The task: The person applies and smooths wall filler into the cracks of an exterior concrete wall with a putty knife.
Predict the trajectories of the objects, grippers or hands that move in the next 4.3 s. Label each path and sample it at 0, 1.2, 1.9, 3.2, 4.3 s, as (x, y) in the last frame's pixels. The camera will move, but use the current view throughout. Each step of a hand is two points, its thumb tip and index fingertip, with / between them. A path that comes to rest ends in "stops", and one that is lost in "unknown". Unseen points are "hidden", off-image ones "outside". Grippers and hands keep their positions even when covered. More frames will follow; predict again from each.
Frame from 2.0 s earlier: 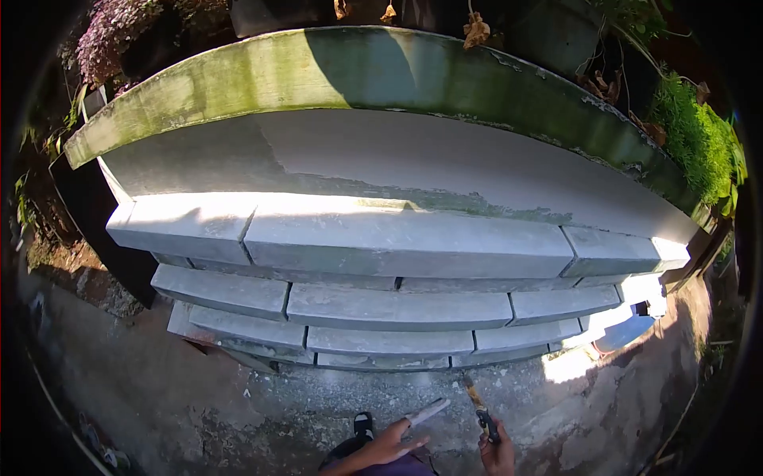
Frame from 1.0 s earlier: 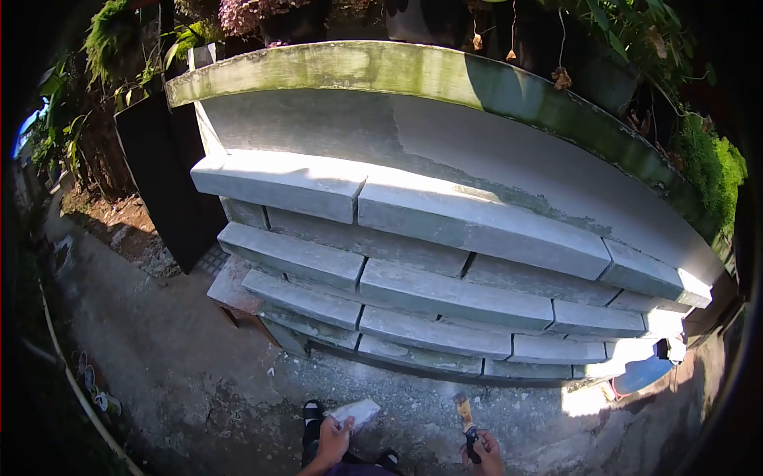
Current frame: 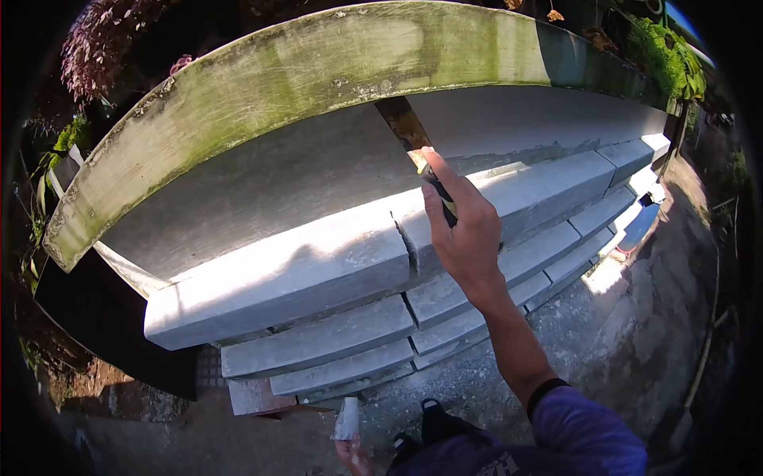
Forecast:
folded dusty sandpaper: (347, 420) (388, 378) stops
left hand: (352, 434)/(349, 425) (391, 393)/(386, 383) stops
right hand: (428, 190)/(432, 149) (415, 176)/(422, 148) (417, 187)/(425, 152) (431, 195)/(440, 159) (426, 186)/(435, 153)

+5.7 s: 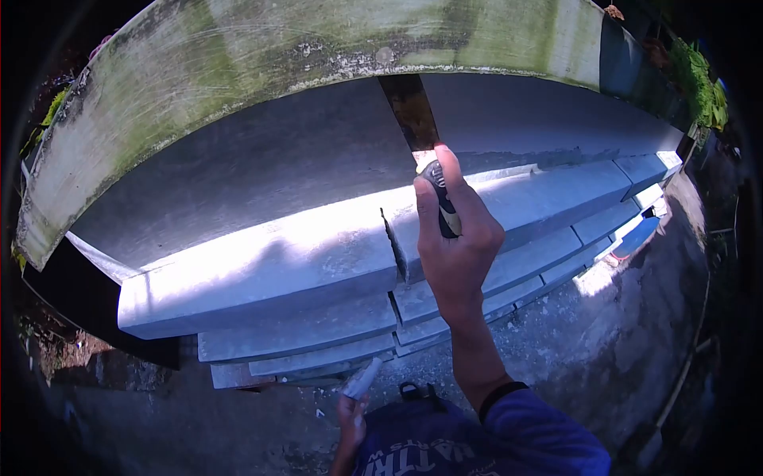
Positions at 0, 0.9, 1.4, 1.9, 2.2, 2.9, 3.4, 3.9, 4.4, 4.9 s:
putty knife with black and yellow handle: (427, 163) (423, 161) (425, 152) (435, 160) (427, 158) (419, 151) (419, 158) (429, 159) (419, 377) (463, 433)
folded dusty sandpaper: (361, 380) (356, 383) (347, 382) (342, 383) (340, 384) (338, 388) (331, 390) (325, 396) (283, 408) (331, 377)
left hand: (365, 399)/(355, 384) (359, 402)/(350, 386) (353, 401)/(341, 385) (346, 399)/(334, 385) (343, 401)/(332, 386) (342, 407)/(333, 392) (332, 405)/(327, 390) (329, 412)/(323, 399) (293, 423)/(282, 412) (345, 403)/(333, 384)
right hand: (418, 182)/(439, 147) (415, 181)/(437, 147) (418, 171)/(438, 139) (430, 181)/(450, 151) (419, 179)/(441, 147) (411, 171)/(430, 142) (410, 170)/(433, 143) (417, 187)/(441, 154) (421, 401)/(434, 374) (456, 449)/(472, 431)

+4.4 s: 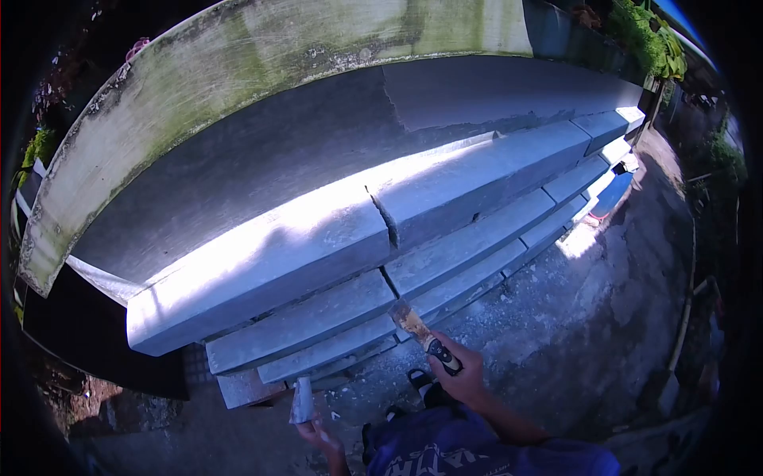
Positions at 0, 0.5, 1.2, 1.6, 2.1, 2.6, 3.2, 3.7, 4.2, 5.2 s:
putty knife with black and yellow handle: (426, 337) (479, 389) (573, 326) (576, 304) (563, 310) (561, 347) (605, 331) (617, 309) (593, 291) (476, 136)
folded dusty sandpaper: (302, 401) (343, 358) (546, 232) (463, 169) (355, 237) (474, 167) (570, 132) (598, 129) (539, 247) (385, 439)
left hand: (314, 414)/(301, 406) (361, 381)/(346, 364) (552, 258)/(559, 218) (492, 191)/(461, 172) (405, 225)/(346, 224) (514, 174)/(470, 156) (600, 151)/(578, 142) (614, 151)/(600, 125) (555, 263)/(541, 241) (374, 427)/(376, 420)
right hand: (432, 360)/(438, 332) (476, 406)/(487, 386) (576, 343)/(580, 326) (582, 318)/(580, 302) (568, 323)/(568, 307) (563, 361)/(568, 347) (604, 343)/(609, 331) (618, 320)/(622, 310) (596, 304)/(598, 291) (490, 147)/(490, 131)

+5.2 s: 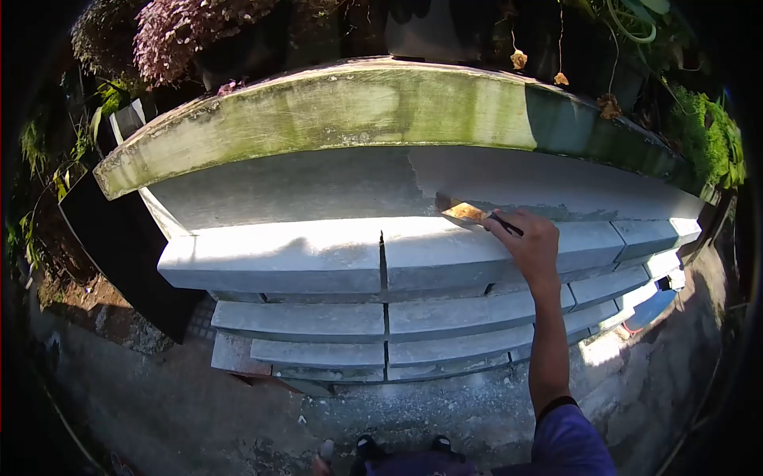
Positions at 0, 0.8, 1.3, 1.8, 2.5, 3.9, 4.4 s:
putty knife with black and yellow handle: (482, 215) (477, 216) (491, 230) (476, 210) (473, 213) (488, 247) (481, 242)
folded dusty sandpaper: (325, 451) (299, 423) (321, 400) (326, 395) hidden hidden hidden
left hand: (322, 436)/(328, 432) (299, 411)/(305, 411) (311, 400)/(317, 397) (317, 402)/(320, 397) unknown
right hand: (491, 229)/(497, 214) (482, 228)/(496, 223) (497, 238)/(513, 233) (487, 218)/(506, 213) (477, 219)/(495, 218) (497, 265)/(507, 255) (494, 256)/(511, 242)

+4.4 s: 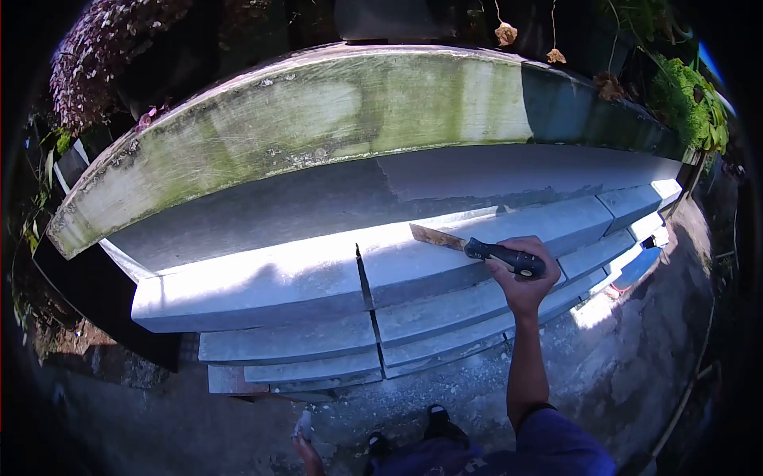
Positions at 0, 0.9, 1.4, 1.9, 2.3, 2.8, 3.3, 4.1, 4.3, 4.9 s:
putty knife with black and yellow handle: (471, 246) (481, 221) (448, 231) (484, 223) (473, 218) (487, 217) (480, 221) (466, 213) (458, 233) (490, 222)
folded dusty sandpaper: hidden (337, 436) (251, 352) (287, 283) stops
right hand: (488, 260)/(505, 243) (502, 241)/(512, 225) (466, 246)/(467, 225) (498, 240)/(503, 219) (487, 234)/(495, 214) (499, 232)/(509, 216) (491, 235)/(502, 220) (470, 229)/(481, 212) (471, 243)/(481, 226) (498, 235)/(514, 223)

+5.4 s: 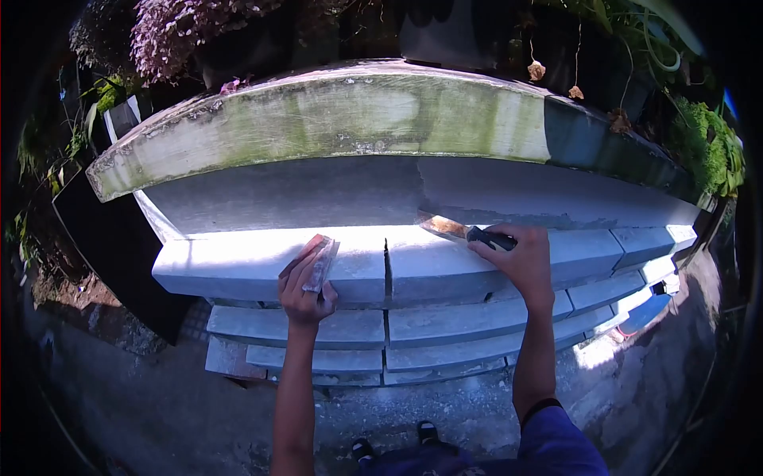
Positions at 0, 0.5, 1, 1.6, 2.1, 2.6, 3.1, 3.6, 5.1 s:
putty knife with black and yellow handle: (467, 232) (497, 336) (467, 430) (460, 456) (425, 453) (409, 384) (383, 287) (343, 382) (343, 382)
left hand: (325, 278)/(319, 255) (326, 281)/(321, 254) (323, 284)/(323, 257) (327, 288)/(325, 260) (327, 291)/(319, 259) (335, 295)/(322, 256) (332, 292)/(324, 255) (329, 295)/(322, 259) (331, 275)/(316, 261)
right hand: (484, 248)/(499, 235) (493, 357)/(520, 327) (461, 440)/(468, 429) (444, 475)/(464, 455) (413, 467)/(428, 453) (370, 415)/(393, 397) (360, 298)/(378, 305) (386, 317)/(395, 340) outside

